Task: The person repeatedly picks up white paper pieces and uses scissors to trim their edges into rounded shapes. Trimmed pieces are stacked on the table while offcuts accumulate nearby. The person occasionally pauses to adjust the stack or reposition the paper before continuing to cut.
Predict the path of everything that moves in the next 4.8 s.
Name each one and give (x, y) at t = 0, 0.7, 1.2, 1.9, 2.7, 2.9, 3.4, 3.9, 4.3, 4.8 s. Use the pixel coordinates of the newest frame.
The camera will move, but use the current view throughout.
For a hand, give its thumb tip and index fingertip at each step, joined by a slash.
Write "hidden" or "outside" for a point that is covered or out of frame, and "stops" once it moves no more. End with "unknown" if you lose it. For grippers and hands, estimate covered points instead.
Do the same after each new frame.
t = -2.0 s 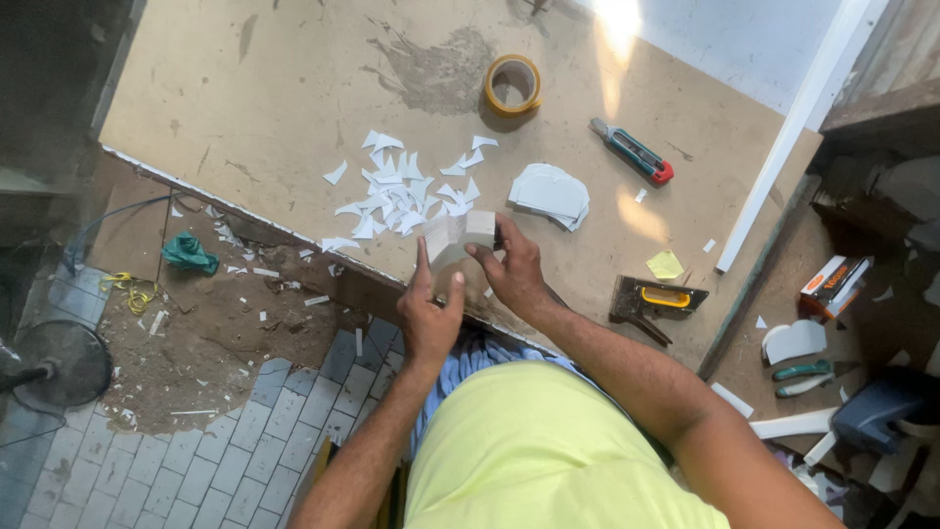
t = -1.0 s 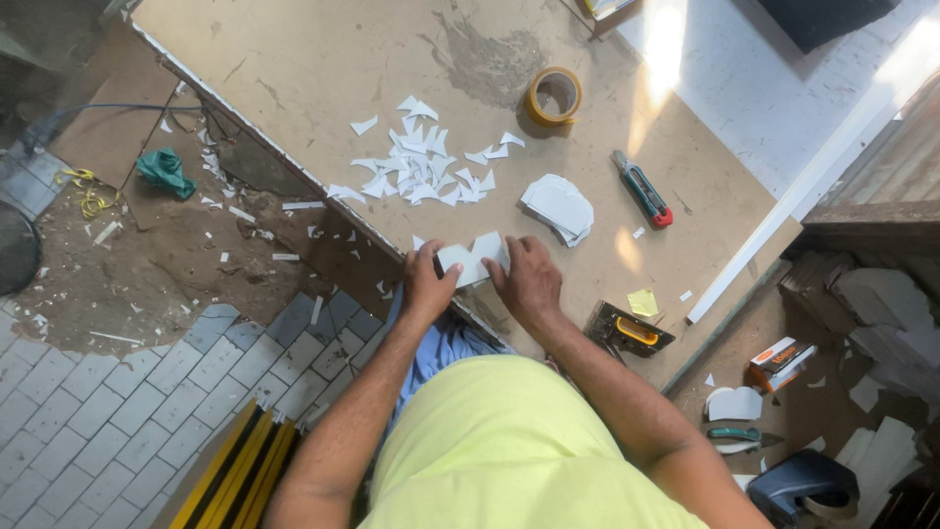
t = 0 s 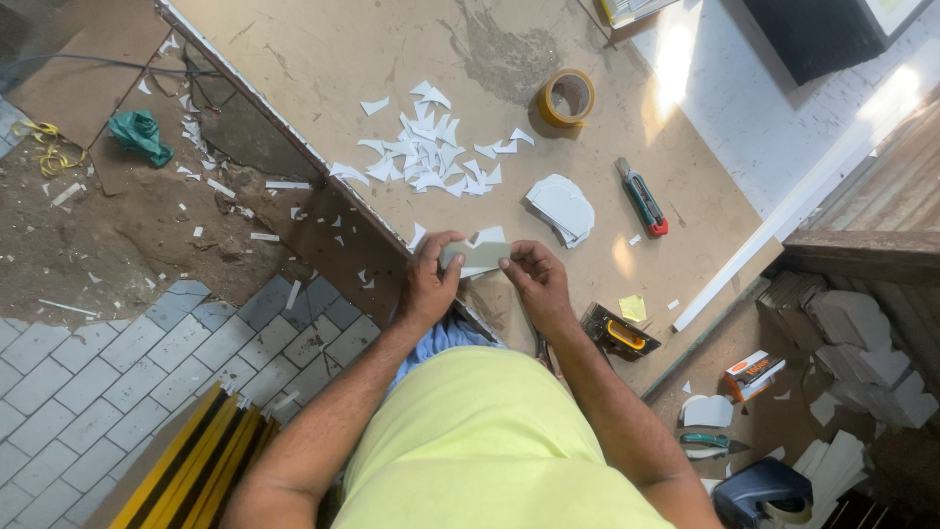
large metal scissors: (542, 350) (540, 332) (539, 319) (550, 346) (544, 315) (540, 312) (539, 308) (525, 287) (496, 245) (544, 228)
white paper piece: (476, 256) (498, 239) (462, 225) (455, 253) (522, 295) (517, 295) (500, 309) (482, 284) (457, 237) (476, 251)
left hand: (459, 259)/(456, 238) (488, 239)/(473, 212) (467, 214)/(471, 210) (460, 228)/(462, 229) (535, 264)/(519, 262) (527, 262)/(514, 258) (516, 273)/(506, 283) (495, 257)/(501, 268) (466, 215)/(474, 223) (473, 225)/(485, 228)
right hand: (502, 261)/(504, 250) (508, 258)/(512, 241) (551, 319)/(563, 310) (557, 370)/(566, 360) (519, 366)/(518, 322) (516, 356)/(514, 331) (530, 353)/(539, 335) (515, 317)/(526, 309) (492, 273)/(506, 281) (508, 271)/(512, 266)

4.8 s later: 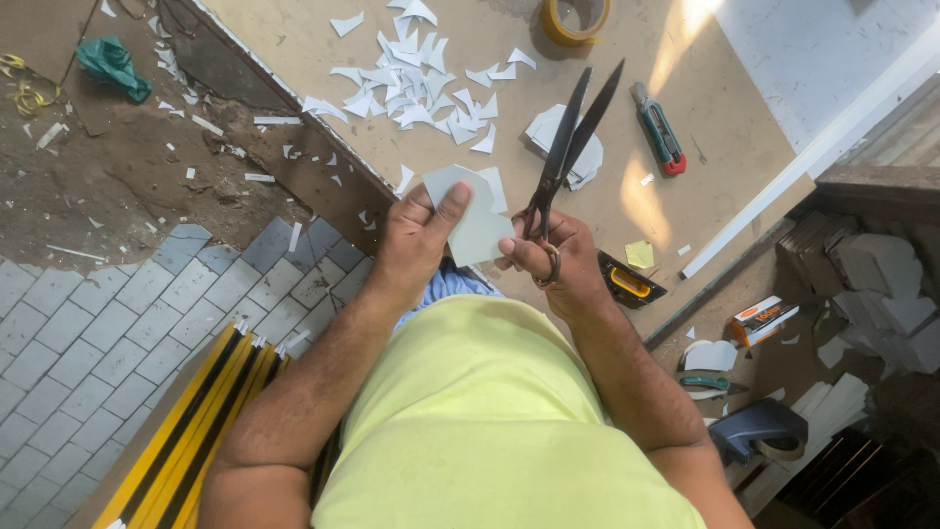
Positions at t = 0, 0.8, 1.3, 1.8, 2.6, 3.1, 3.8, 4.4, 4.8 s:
large metal scissors: (548, 187) (542, 261) (536, 262) (531, 261) (516, 214) (542, 236) (551, 301) stops
stack of notched white paper pieces: (492, 188) (492, 188) (492, 188) (492, 188) (492, 188) (492, 188) (478, 196) (476, 202) (481, 194)
white paper piece: (470, 215) (482, 200) (474, 201) (477, 204) (467, 181) (455, 174) (581, 139) stops
left hand: (467, 194)/(481, 195) (504, 215)/(502, 208) (497, 219)/(501, 206) (495, 222)/(501, 216) (476, 189)/(478, 189) (454, 190)/(456, 188) (453, 207)/(429, 189) (460, 214)/(438, 187) (465, 218)/(440, 184)
right hand: (505, 244)/(510, 237) (509, 327)/(516, 254) (510, 303)/(511, 278) (514, 307)/(533, 301) (510, 259)/(527, 261) (542, 258)/(551, 251) (533, 202)/(550, 177) (500, 226)/(512, 190) (515, 214)/(518, 203)

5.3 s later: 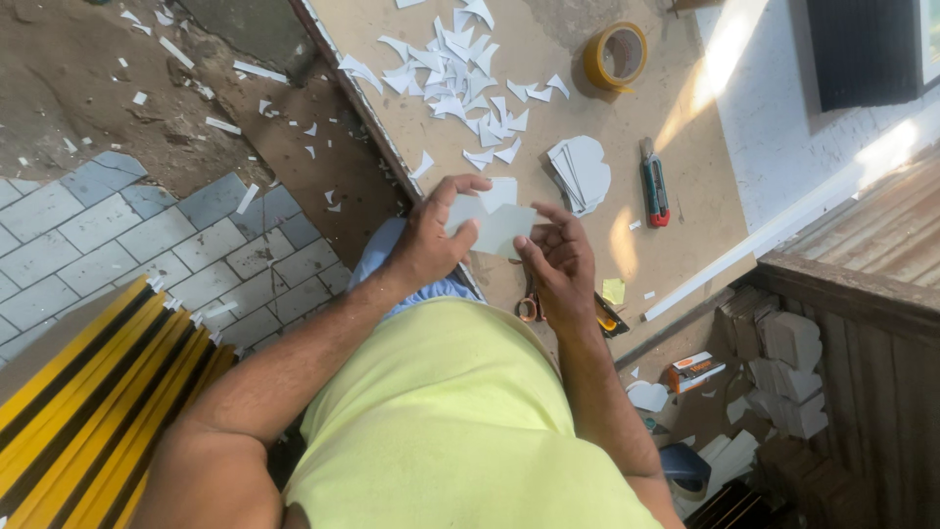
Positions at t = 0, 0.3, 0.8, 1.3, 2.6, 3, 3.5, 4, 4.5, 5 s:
large metal scissors: (530, 294) (530, 294) (530, 294) hidden (538, 263) (455, 160) (442, 167) (443, 164) (447, 167) (441, 158)
white paper piece: (496, 229) (515, 253) (573, 238) (550, 234) (411, 61) (440, 83) (431, 93) (411, 105) (401, 130) (403, 132)
left hand: (473, 225)/(485, 197) (506, 246)/(522, 231) (564, 233)/(564, 198) (559, 228)/(558, 226) (422, 34)/(441, 47) (456, 51)/(468, 67) (451, 72)/(455, 71) (437, 88)/(440, 101) (428, 115)/(438, 134) (426, 122)/(429, 138)
right hand: (523, 241)/(534, 211) (522, 265)/(533, 239) (562, 260)/(570, 241) (535, 258)/(546, 236) (486, 288)/(494, 284) (382, 208)/(404, 170) (381, 183)/(388, 175) (401, 199)/(413, 178) (407, 206)/(415, 195) (413, 192)/(410, 189)

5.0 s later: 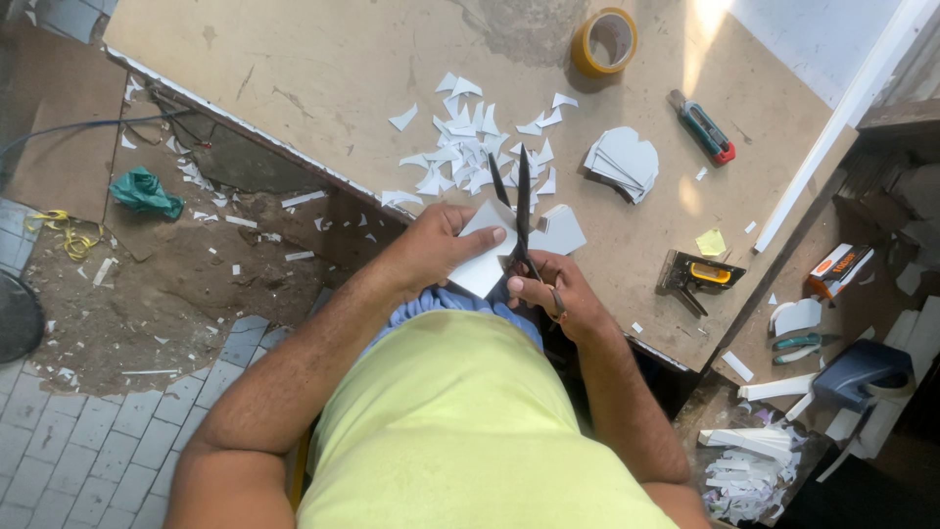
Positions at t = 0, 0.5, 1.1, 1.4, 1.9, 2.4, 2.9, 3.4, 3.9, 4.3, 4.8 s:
large metal scissors: (520, 247) (531, 216) (540, 220) (550, 215) (522, 248) (526, 254) (535, 259) (536, 263) (524, 242) (612, 280) (604, 265)
white paper piece: (483, 248) (474, 210) (479, 236) (472, 221) (474, 194) (478, 196) (489, 206) (496, 220) (485, 206) (443, 168) (550, 224)
left hand: (498, 234)/(503, 239) (484, 192)/(493, 193) (485, 228)/(497, 225) (487, 235)/(494, 229) (500, 205)/(501, 210) (504, 207)/(508, 211) (509, 223)/(515, 222) (507, 238)/(512, 231) (499, 225)/(503, 226) (443, 177)/(457, 169) (546, 251)/(550, 242)
right hand: (513, 287)/(507, 282) (511, 245)/(508, 258) (507, 272)/(513, 263) (523, 267)/(524, 262) (488, 313)/(499, 255) (494, 302)/(495, 260) (515, 308)/(507, 276) (526, 314)/(526, 294) (517, 292)/(532, 293) (587, 312)/(611, 322) (601, 304)/(608, 298)

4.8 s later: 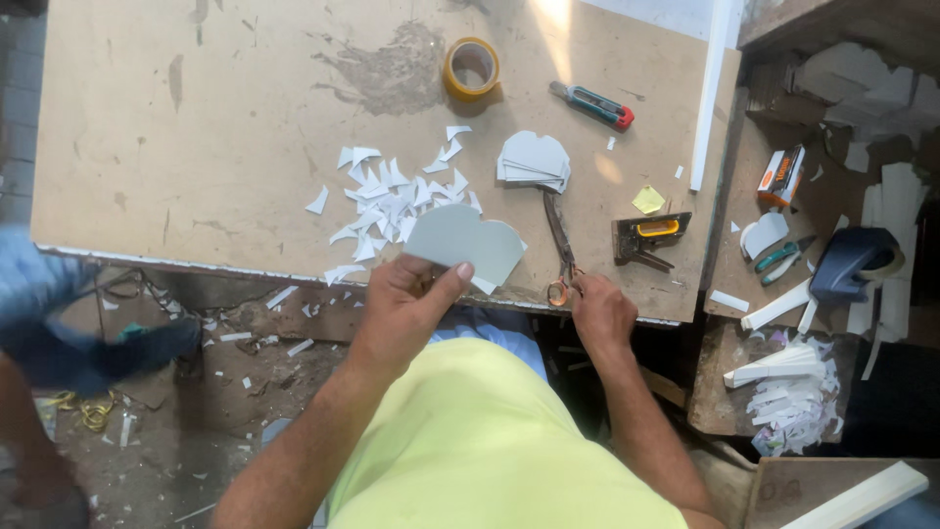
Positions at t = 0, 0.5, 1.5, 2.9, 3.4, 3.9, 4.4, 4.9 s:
stack of notched white paper pieces: (483, 284) (483, 284) (494, 248) (451, 251) stops
white paper piece: (464, 244) (536, 160) (552, 150) stops
left hand: (463, 273)/(467, 261) (499, 364)/(493, 279) (399, 493)/(438, 401) (433, 258)/(421, 250) (431, 258)/(417, 246) (441, 258)/(430, 228) (448, 252)/(453, 234) (453, 248)/(451, 225)
right hand: (571, 288)/(577, 280) (575, 176)/(576, 155) (495, 262)/(523, 220) (465, 282)/(488, 234) (464, 272)/(477, 234) (483, 253)/(484, 242) (476, 249)/(474, 225) (475, 251)/(473, 240)

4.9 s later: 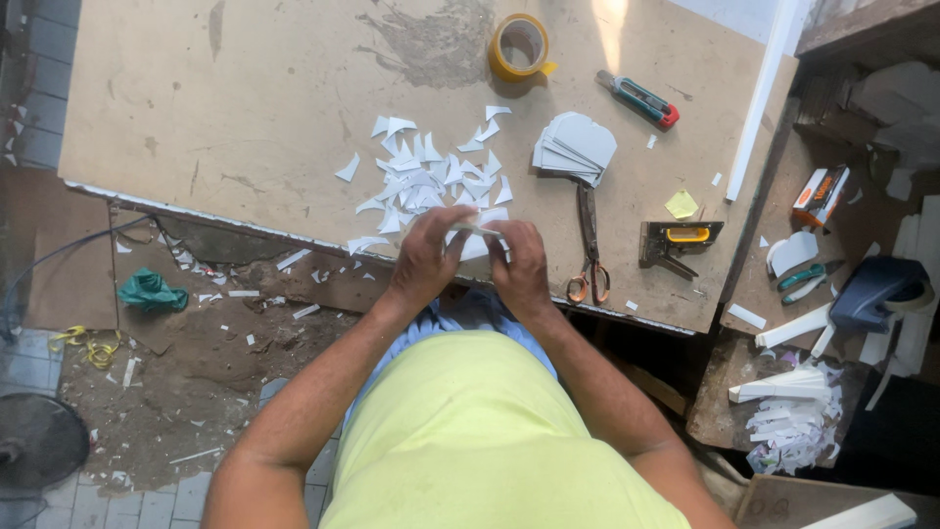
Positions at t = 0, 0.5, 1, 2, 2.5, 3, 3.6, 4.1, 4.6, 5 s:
large metal scissors: (590, 247) (590, 247) (582, 254) (548, 258) (564, 213) (578, 203) (575, 218) (574, 222) (548, 222) (556, 189)
white paper piece: (474, 228) (452, 209) (386, 233) (496, 219) (530, 206) (538, 212) (534, 227) (533, 242) (517, 239) (498, 218)
left hand: (469, 233)/(470, 209) (445, 197)/(451, 197) (380, 218)/(383, 222) (492, 203)/(498, 206) (526, 189)/(525, 188) (543, 190)/(544, 195) (537, 204)/(545, 212) (544, 219)/(550, 229) (522, 220)/(531, 229) (490, 199)/(505, 202)
right hand: (491, 238)/(490, 227) (523, 246)/(527, 224) (574, 293)/(590, 282) (539, 319)/(529, 275) (536, 278)/(526, 237) (571, 272)/(586, 249) (574, 278)/(588, 266) (573, 274)/(588, 267) (545, 264)/(559, 265) (529, 252)/(529, 240)

